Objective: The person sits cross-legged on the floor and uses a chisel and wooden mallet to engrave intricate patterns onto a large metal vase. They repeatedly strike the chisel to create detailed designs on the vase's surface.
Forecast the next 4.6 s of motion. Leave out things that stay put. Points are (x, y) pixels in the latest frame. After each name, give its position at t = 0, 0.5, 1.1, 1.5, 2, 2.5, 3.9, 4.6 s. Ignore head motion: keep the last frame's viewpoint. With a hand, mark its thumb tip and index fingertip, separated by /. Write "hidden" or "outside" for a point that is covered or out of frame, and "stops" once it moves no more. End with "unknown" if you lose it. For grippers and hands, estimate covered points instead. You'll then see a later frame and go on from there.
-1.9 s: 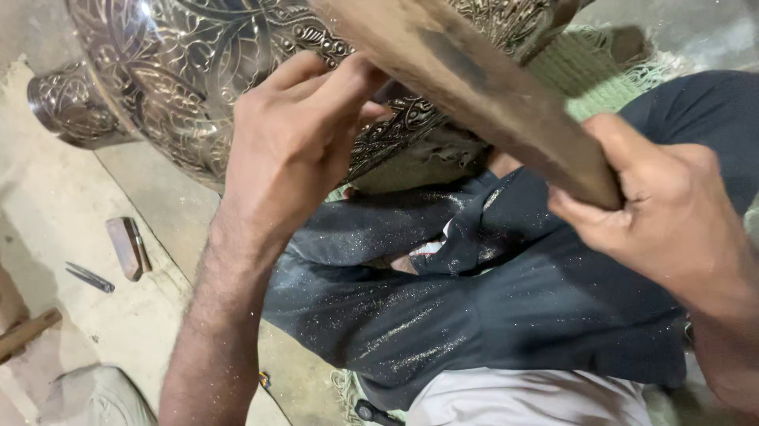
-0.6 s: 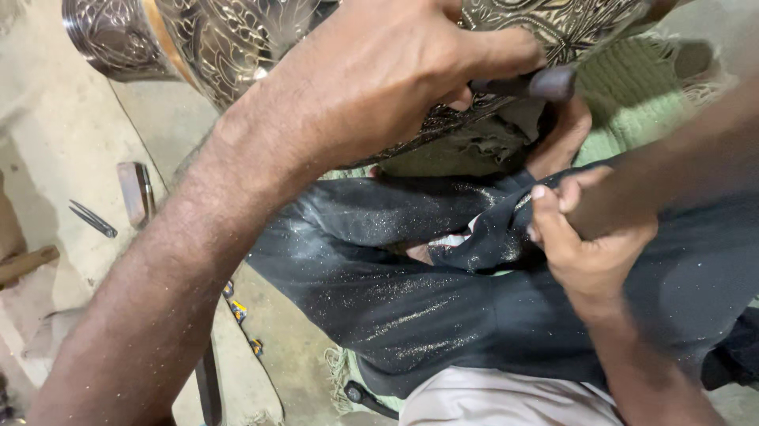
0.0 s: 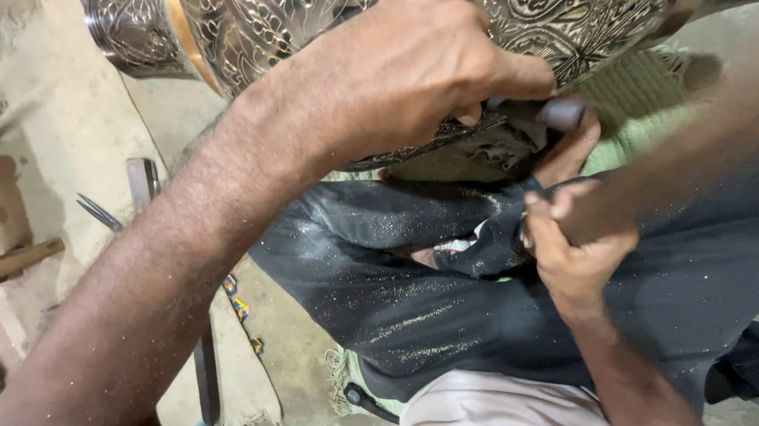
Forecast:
wooden mallet stick: (688, 160) (676, 196) (675, 208) (675, 206) (597, 116) (643, 128) (698, 173) outside
dark metal chisel: (534, 112) (527, 116) (519, 118) (514, 121) (507, 117) (496, 123) (493, 92) outside
left hand: (484, 89)/(529, 76) (462, 84)/(543, 77) (465, 96)/(532, 81) (464, 102)/(524, 84) (456, 107)/(518, 84) (444, 96)/(502, 82) (441, 96)/(479, 58) outside
right hand: (537, 198)/(554, 211) (517, 194)/(533, 216) (515, 195)/(523, 217) (519, 200)/(541, 215) (508, 199)/(526, 212) (517, 201)/(534, 211) (553, 176)/(572, 183) outside

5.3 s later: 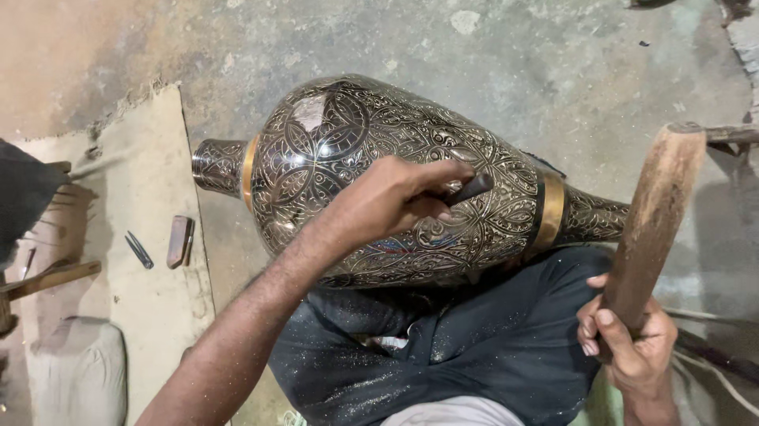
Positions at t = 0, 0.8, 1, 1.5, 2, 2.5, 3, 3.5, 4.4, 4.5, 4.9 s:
wooden mallet stick: (650, 231) (616, 213) (571, 211) (597, 212) (580, 205) (597, 216) (565, 209) (627, 224) (553, 212) (634, 243) (631, 229)
dark metal chisel: (465, 191) (470, 200) (470, 194) (472, 200) (469, 199) (468, 206) (464, 206) (467, 208) (468, 213) stops
left hand: (450, 208)/(473, 172) (454, 212)/(483, 184) (452, 211)/(482, 180) (453, 210)/(477, 186) (447, 210)/(471, 187) (442, 206)/(472, 192) (439, 208)/(468, 187) (444, 215)/(471, 192) (441, 212)/(469, 197) stops
right hand: (601, 312)/(598, 284) (568, 292)/(580, 269) (560, 291)/(573, 272) (553, 277)/(563, 263) (548, 265)/(558, 257) (535, 259)/(545, 254) (533, 254)/(545, 247) (531, 252)/(542, 244) (527, 261)/(541, 262) (524, 262)/(538, 266) (525, 263)/(537, 270)

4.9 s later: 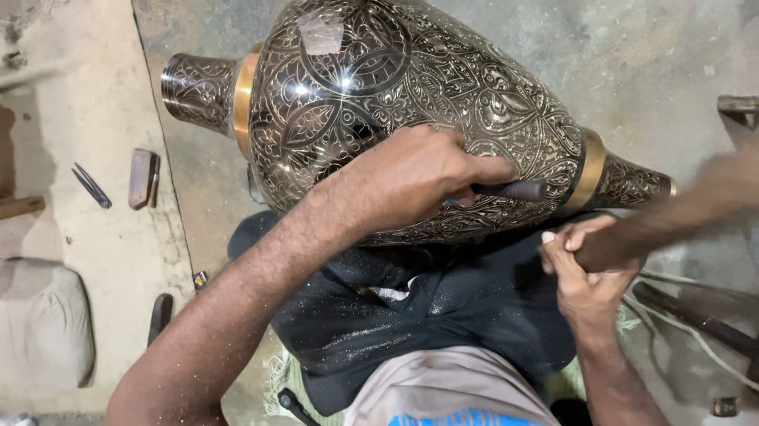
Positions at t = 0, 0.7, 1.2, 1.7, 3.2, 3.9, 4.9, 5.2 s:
wooden mallet stick: (676, 213) (622, 222) (577, 199) (669, 263) (649, 188) (620, 149) (638, 140) (562, 153)
dark metal chisel: (506, 189) (504, 196) (503, 201) (499, 208) (520, 115) (519, 120) (513, 130) (515, 132)
left hand: (470, 186)/(512, 170) (472, 198)/(507, 181) (465, 204)/(503, 181) (462, 207)/(504, 186) (499, 144)/(529, 94) (502, 144)/(526, 103) (499, 148)/(513, 113) (498, 155)/(517, 115)
right hand: (546, 239)/(561, 247) (535, 240)/(553, 244) (532, 245)/(546, 251) (535, 250)/(552, 258) (593, 257)/(607, 229) (579, 228)/(585, 208) (566, 226)/(571, 218) (590, 221)/(594, 229)

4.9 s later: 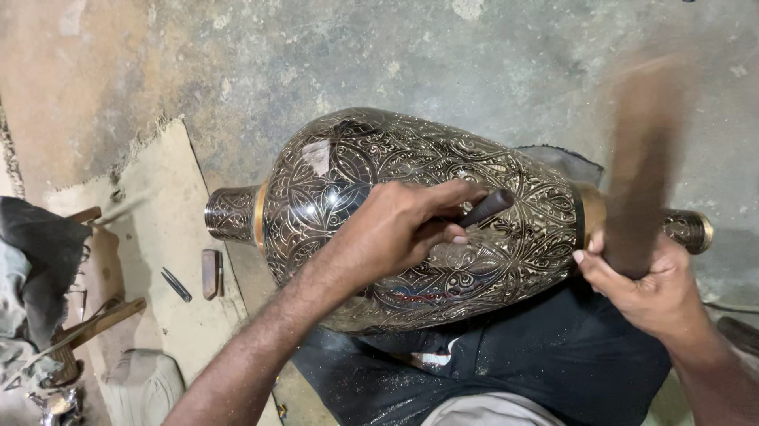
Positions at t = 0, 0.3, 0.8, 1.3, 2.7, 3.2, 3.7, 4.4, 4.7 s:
wooden mallet stick: (640, 172) (559, 200) (655, 183) (583, 220) (667, 224) (563, 235) (628, 247) (696, 314) (568, 279)
dark metal chisel: (482, 211) (484, 212) (487, 217) (490, 216) (491, 228) (491, 240) (488, 249) (484, 266) (488, 275)
left hand: (470, 232)/(480, 193) (471, 237)/(484, 195) (472, 242)/(492, 199) (472, 235)/(487, 207) (467, 240)/(495, 214) (469, 251)/(497, 228) (468, 267)/(494, 236) (457, 277)/(496, 253) (455, 277)/(491, 260)
right hand: (585, 270)/(589, 261) (604, 268)/(612, 273) (585, 273)/(591, 258) (583, 269)/(591, 259) (563, 289)/(575, 281) (564, 290)/(576, 287) (559, 297)/(577, 296) (539, 318)/(555, 313) (537, 319)/(551, 323)

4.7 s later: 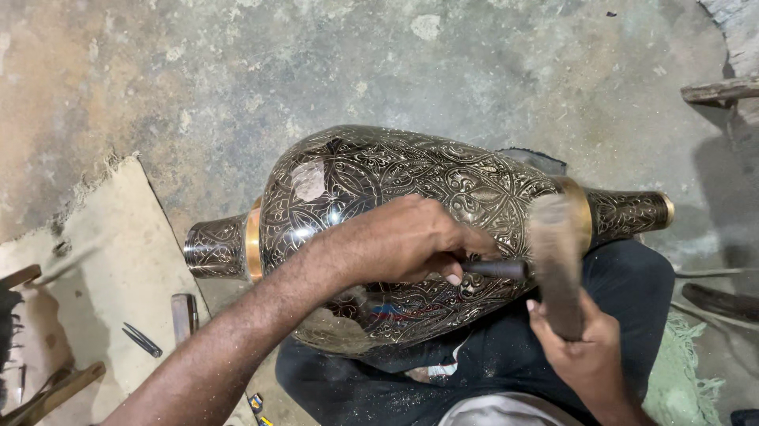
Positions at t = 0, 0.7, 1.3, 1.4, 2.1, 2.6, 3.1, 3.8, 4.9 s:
wooden mallet stick: (557, 266) (658, 273) (591, 229) (593, 222) (587, 148) (592, 152) (544, 194) (635, 193) (535, 244)
dark metal chisel: (491, 269) (414, 175) (440, 202) (441, 199) (456, 196) (461, 204) (476, 215) (481, 230) (480, 255)
left hand: (462, 275)/(492, 255) (415, 216)/(415, 171) (441, 226)/(437, 183) (442, 225)/(436, 182) (444, 225)/(448, 182) (453, 225)/(461, 189) (459, 234)/(476, 199) (461, 244)/(487, 212) (454, 265)/(487, 238)
right hand: (535, 307)/(549, 309) (592, 294)/(608, 297) (590, 310)/(587, 287) (605, 301)/(593, 272) (618, 240)/(623, 203) (580, 245)/(582, 214) (567, 256)/(577, 242) (550, 273)/(561, 261) (530, 285)/(545, 285)

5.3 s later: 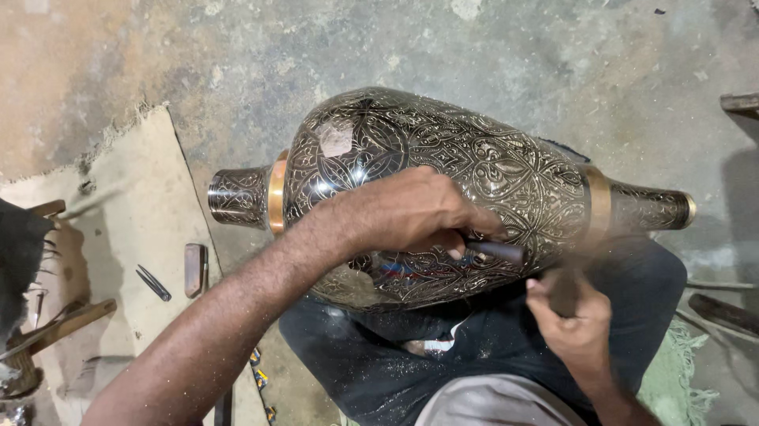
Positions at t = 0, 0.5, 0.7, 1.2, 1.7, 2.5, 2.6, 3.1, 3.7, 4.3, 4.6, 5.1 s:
wooden mallet stick: (581, 263) (607, 257) (602, 255) (663, 271) (546, 250) (660, 252) (580, 238) (661, 241) (610, 241) (566, 221) (568, 219) (556, 381)
dark metal chisel: (492, 250) (492, 251) (489, 248) (486, 245) (488, 244) (482, 235) (483, 230) (479, 225) (472, 224) (462, 216) (387, 172) (157, 256)
left hand: (465, 251)/(489, 238) (463, 251)/(492, 237) (467, 255)/(496, 235) (458, 248)/(488, 229) (459, 248)/(487, 229) (457, 246)/(488, 217) (455, 240)/(485, 216) (453, 231)/(484, 208) (447, 238)/(470, 209) (443, 234)/(461, 203) (379, 205)/(389, 179) (167, 245)/(152, 246)
right hand: (534, 289)/(552, 290) (537, 289)/(556, 293) (536, 292)/(555, 295) (530, 295)/(543, 289) (534, 292)/(545, 296) (538, 288)/(555, 286) (540, 286)/(554, 283) (542, 287)/(552, 283) (546, 283)/(558, 280) (552, 273)/(568, 266) (566, 279)/(579, 266) outside/(615, 382)

